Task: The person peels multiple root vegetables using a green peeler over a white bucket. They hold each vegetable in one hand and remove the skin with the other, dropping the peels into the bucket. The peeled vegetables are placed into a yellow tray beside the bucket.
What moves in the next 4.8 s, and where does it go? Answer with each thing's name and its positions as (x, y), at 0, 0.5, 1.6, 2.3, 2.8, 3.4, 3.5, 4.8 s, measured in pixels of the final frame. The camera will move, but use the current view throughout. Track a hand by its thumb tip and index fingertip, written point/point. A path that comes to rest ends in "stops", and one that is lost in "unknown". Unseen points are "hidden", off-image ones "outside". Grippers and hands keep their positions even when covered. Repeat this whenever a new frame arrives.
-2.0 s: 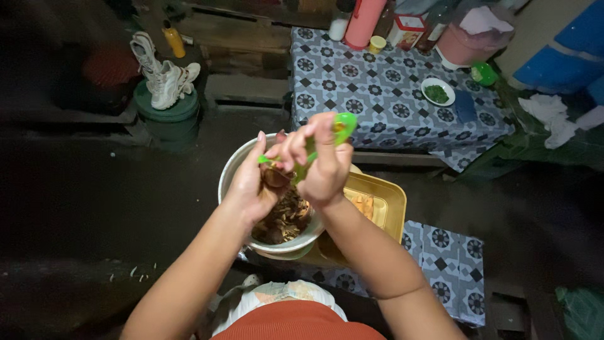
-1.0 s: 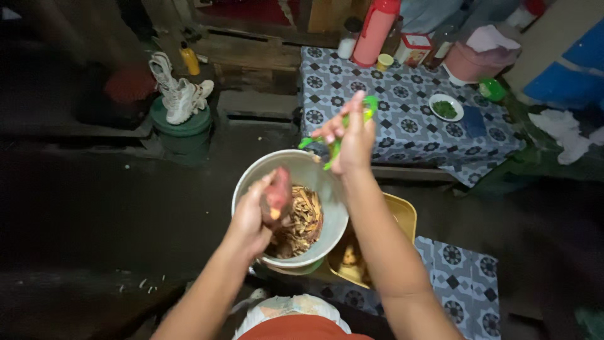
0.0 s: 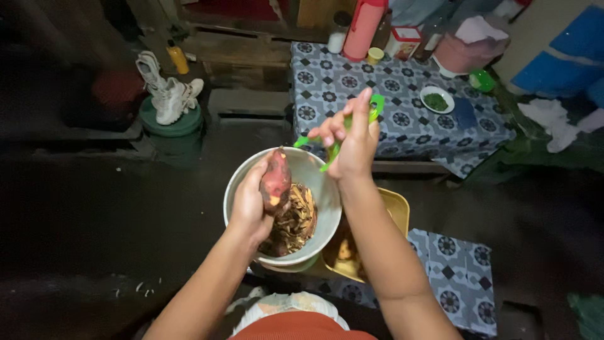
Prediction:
green vegetable peeler: (338, 132) (326, 140) (324, 143) (322, 150) (304, 153) (310, 135) (307, 134) (312, 149)
sweet potato: (276, 180) (295, 194) (295, 191) (279, 180) (281, 182) (279, 187) (278, 186) (269, 161)
left hand: (263, 161)/(279, 153) (292, 174)/(301, 163) (294, 175)/(296, 171) (258, 154)/(286, 155) (263, 157)/(281, 149) (263, 172)/(282, 167) (264, 169)/(283, 163) (248, 140)/(275, 139)
right hand: (373, 96)/(349, 114) (360, 100)/(337, 116) (357, 103)/(335, 118) (355, 119)/(330, 130) (319, 120)/(303, 140) (330, 91)/(313, 113) (325, 92)/(311, 113) (315, 129)/(305, 136)

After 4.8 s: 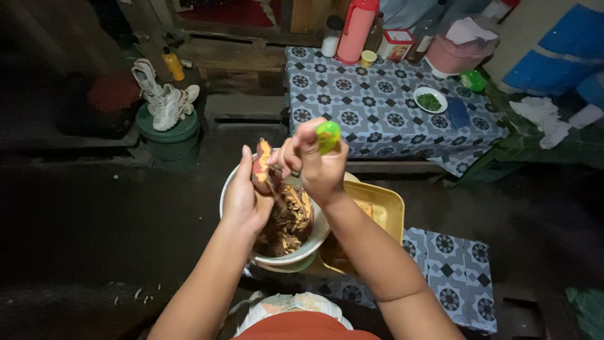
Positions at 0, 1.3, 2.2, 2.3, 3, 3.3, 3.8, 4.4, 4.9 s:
green vegetable peeler: (306, 154) (290, 159) (293, 159) (297, 154) (297, 152) (297, 153) (319, 138) (292, 159) (305, 154)
sweet potato: (264, 167) (267, 179) (271, 175) (270, 175) (271, 187) (267, 194) (262, 184) (264, 165) (265, 176)
left hand: (244, 147)/(270, 145) (250, 163)/(266, 150) (250, 162)/(265, 149) (251, 161)/(266, 147) (257, 165)/(274, 157) (257, 170)/(272, 161) (251, 163)/(269, 163) (246, 147)/(261, 140) (250, 157)/(264, 146)
right hand: (308, 135)/(299, 142) (306, 111)/(291, 132) (314, 112)/(298, 134) (316, 110)/(302, 130) (315, 104)/(300, 125) (313, 107)/(299, 127) (347, 97)/(329, 116) (321, 118)/(300, 137) (333, 110)/(311, 130)

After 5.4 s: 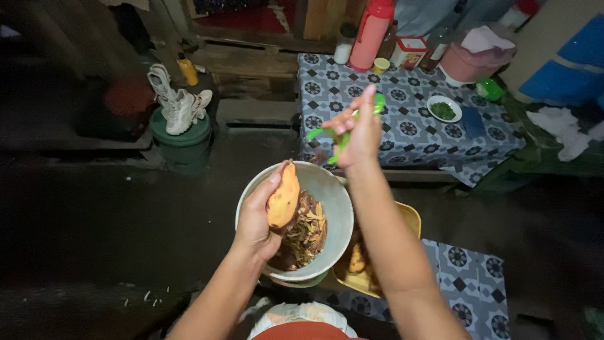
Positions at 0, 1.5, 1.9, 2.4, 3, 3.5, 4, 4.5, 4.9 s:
green vegetable peeler: (343, 129) (310, 163) (339, 135) (325, 145) (332, 140) (311, 161) (308, 160) (317, 158) (328, 144)
sweet potato: (283, 195) (281, 174) (280, 187) (283, 187) (276, 185) (279, 170) (280, 177) (277, 182) (284, 191)
left hand: (275, 175)/(289, 163) (263, 156)/(284, 159) (267, 166)/(286, 165) (269, 165)/(285, 162) (264, 160)/(285, 164) (262, 156)/(282, 160) (269, 158)/(286, 162) (260, 160)/(283, 155) (274, 169)/(291, 167)
right hand: (378, 85)/(356, 103) (335, 117)/(317, 138) (372, 95)/(351, 112) (352, 100)/(332, 119) (367, 98)/(344, 117) (339, 119)/(316, 138) (332, 115)/(313, 136) (348, 115)/(324, 135) (358, 104)/(337, 123)

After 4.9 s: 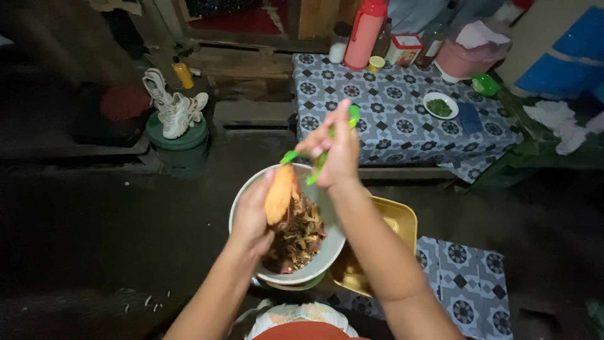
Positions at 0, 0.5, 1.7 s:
green vegetable peeler: (322, 146) (307, 164) (306, 165)
sweet potato: (280, 195) (277, 191) (278, 178)
left hand: (269, 173)/(286, 170) (265, 172)/(282, 164) (260, 157)/(280, 165)
right hand: (350, 105)/(330, 125) (331, 119)/(312, 141) (332, 123)/(312, 142)

